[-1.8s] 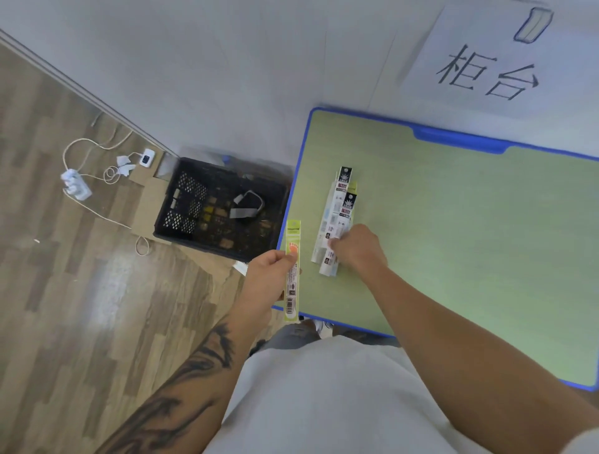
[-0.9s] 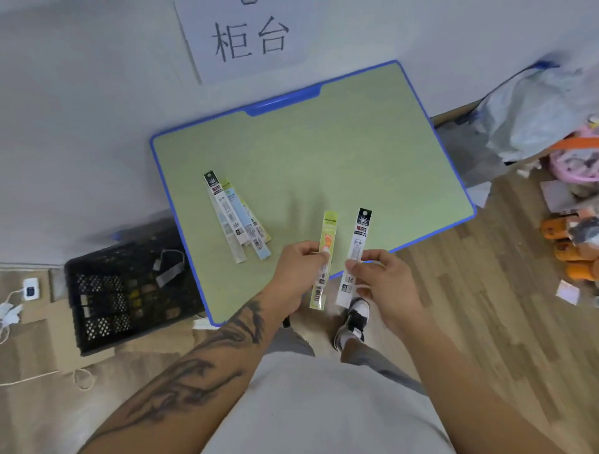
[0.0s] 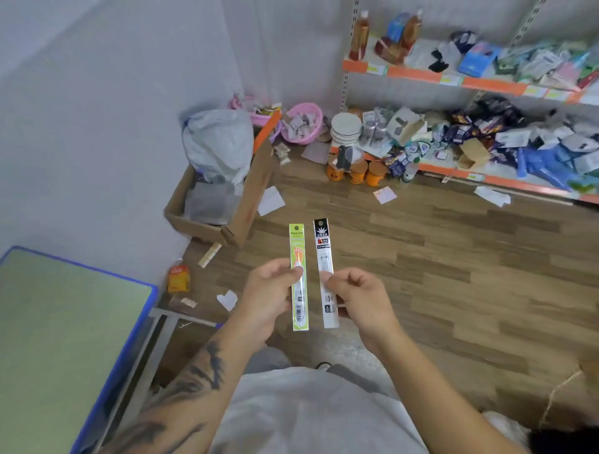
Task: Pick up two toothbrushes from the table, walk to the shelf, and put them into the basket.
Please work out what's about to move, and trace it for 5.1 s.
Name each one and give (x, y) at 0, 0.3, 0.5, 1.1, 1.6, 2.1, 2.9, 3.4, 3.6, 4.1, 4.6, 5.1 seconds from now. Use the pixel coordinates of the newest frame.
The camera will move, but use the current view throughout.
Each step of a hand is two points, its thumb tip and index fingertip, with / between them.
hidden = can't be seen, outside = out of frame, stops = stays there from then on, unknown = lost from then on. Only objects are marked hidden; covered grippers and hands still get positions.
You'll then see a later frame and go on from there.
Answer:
green toothbrush packet with orange footprint: (299, 277) (357, 230) (374, 188) (395, 110) (457, 49) outside outside outside outside outside outside outside
black-topped white toothbrush packet: (326, 273) (384, 231) (398, 185) (419, 113) (481, 47) outside outside outside outside hidden hidden hidden
left hand: (300, 272)/(303, 266) (362, 226)/(363, 224) (378, 184)/(380, 183) (399, 107)/(400, 105) (459, 44)/(461, 44) outside outside outside outside outside outside outside
right hand: (322, 275)/(329, 287) (380, 232)/(383, 242) (395, 182)/(395, 193) (418, 111)/(414, 120) (480, 47)/(476, 51) outside outside outside outside outside outside outside

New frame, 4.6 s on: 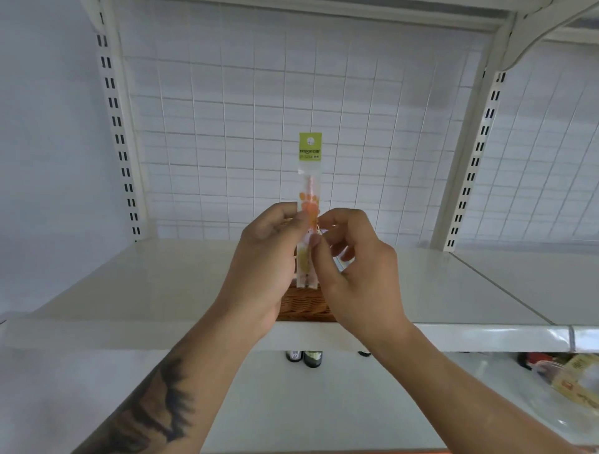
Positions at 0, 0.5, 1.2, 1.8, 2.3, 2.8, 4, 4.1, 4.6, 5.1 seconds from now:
green toothbrush packet with orange footprint: (309, 211) (335, 251) hidden hidden hidden hidden hidden hidden hidden hidden
left hand: (308, 208)/(324, 215) (236, 317)/(234, 308) outside/(245, 423) unknown
right hand: (317, 235)/(318, 223) (344, 243)/(326, 249) (350, 422)/(344, 394) unknown

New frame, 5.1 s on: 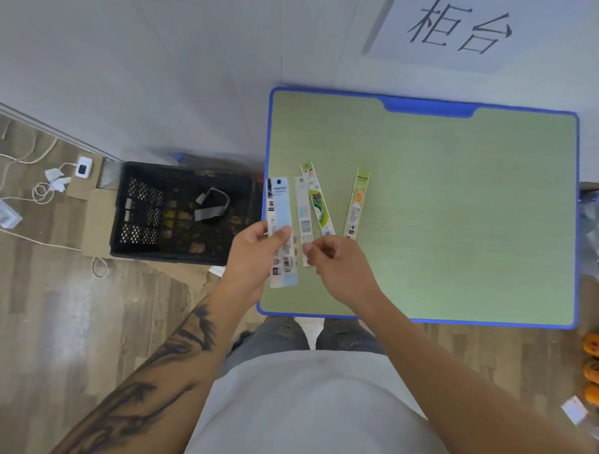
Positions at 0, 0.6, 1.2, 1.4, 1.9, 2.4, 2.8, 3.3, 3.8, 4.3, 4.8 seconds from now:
black-topped white toothbrush packet: (272, 232) (269, 238) outside outside outside outside hidden hidden hidden hidden hidden
light blue toothbrush packet: (285, 231) (281, 241) outside outside outside outside hidden hidden hidden hidden hidden
pale white toothbrush packet: (305, 221) (328, 231) outside outside outside outside hidden hidden hidden hidden hidden
left hand: (288, 230)/(290, 226) (285, 239)/(284, 238) outside outside outside outside unknown
right hand: (307, 243)/(307, 256) (321, 246)/(332, 251) outside outside outside outside unknown

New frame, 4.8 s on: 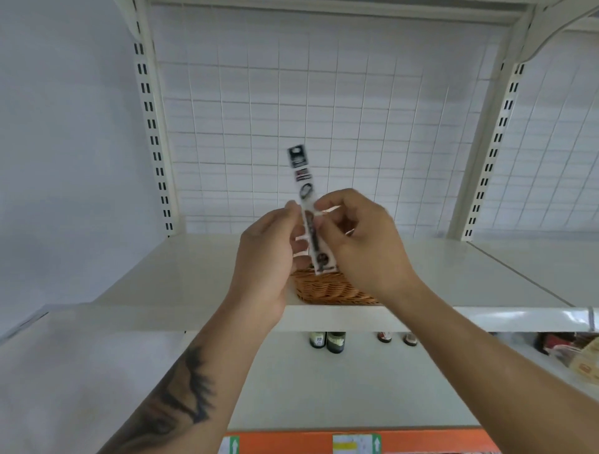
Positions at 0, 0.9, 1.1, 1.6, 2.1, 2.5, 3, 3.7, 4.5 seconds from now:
right hand: (321, 218)/(318, 209) outside unknown

